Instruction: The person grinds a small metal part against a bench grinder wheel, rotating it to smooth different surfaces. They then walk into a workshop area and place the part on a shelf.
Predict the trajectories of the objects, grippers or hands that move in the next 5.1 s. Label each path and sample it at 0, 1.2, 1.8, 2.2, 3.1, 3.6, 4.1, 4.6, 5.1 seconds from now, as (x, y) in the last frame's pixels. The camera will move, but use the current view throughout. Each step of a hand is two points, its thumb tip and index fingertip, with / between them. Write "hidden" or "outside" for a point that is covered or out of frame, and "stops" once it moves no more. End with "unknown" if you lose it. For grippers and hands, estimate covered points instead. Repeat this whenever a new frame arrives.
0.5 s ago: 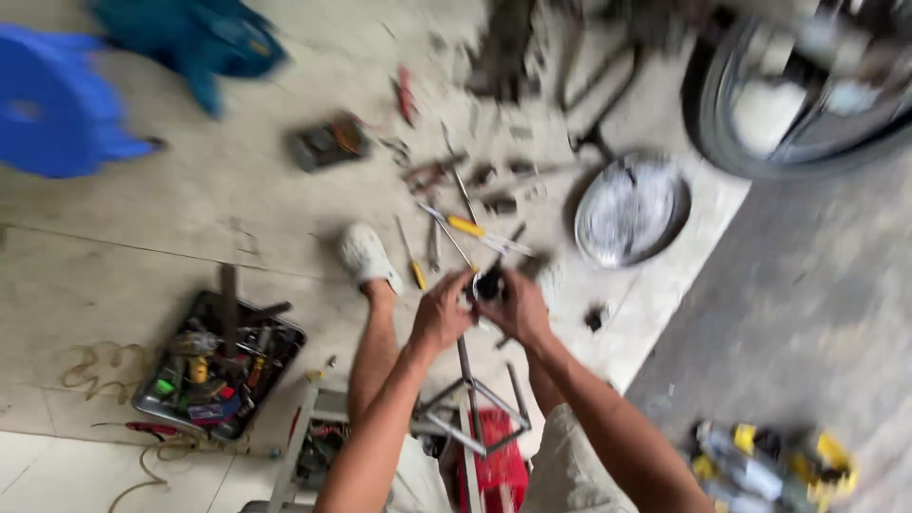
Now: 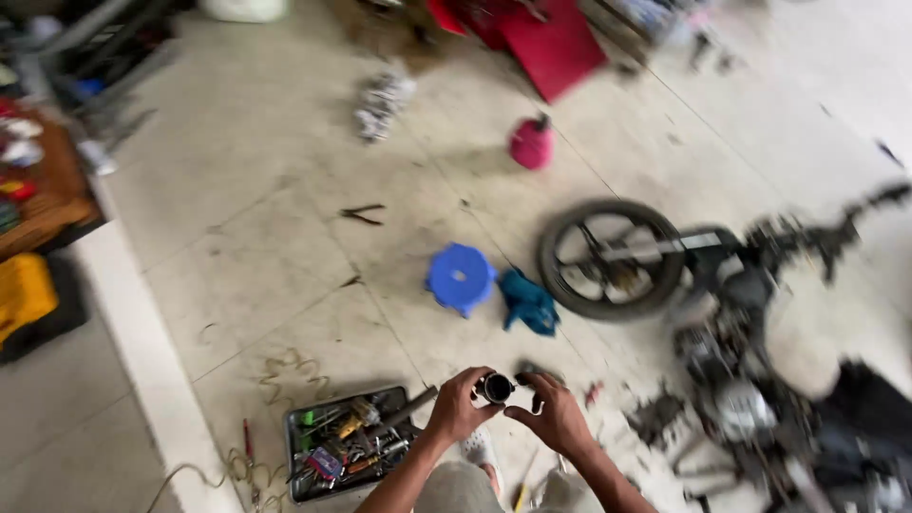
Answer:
small cylindrical metal part: (494, 388) (142, 13) outside outside outside outside outside outside outside
left hand: (500, 404)/(492, 371) (153, 21)/(132, 4) outside outside outside outside outside outside outside
right hand: (504, 410)/(517, 377) outside outside outside outside outside outside outside outside

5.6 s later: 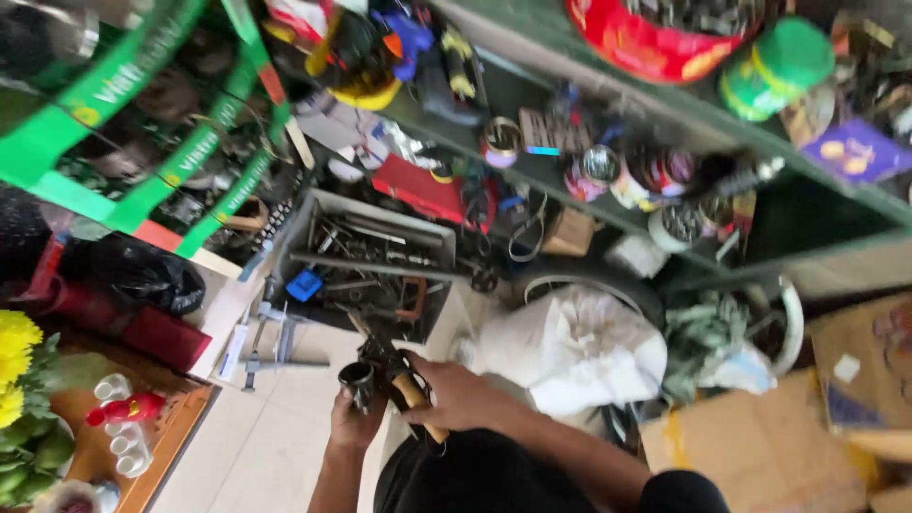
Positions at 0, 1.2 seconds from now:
small cylindrical metal part: (356, 382) (385, 360)
dark metal tool bundle with wooden handle: (390, 366) (440, 356)
left hand: (350, 388)/(374, 360) (377, 368)/(405, 344)
right hand: (399, 420)/(398, 355) (454, 414)/(455, 359)

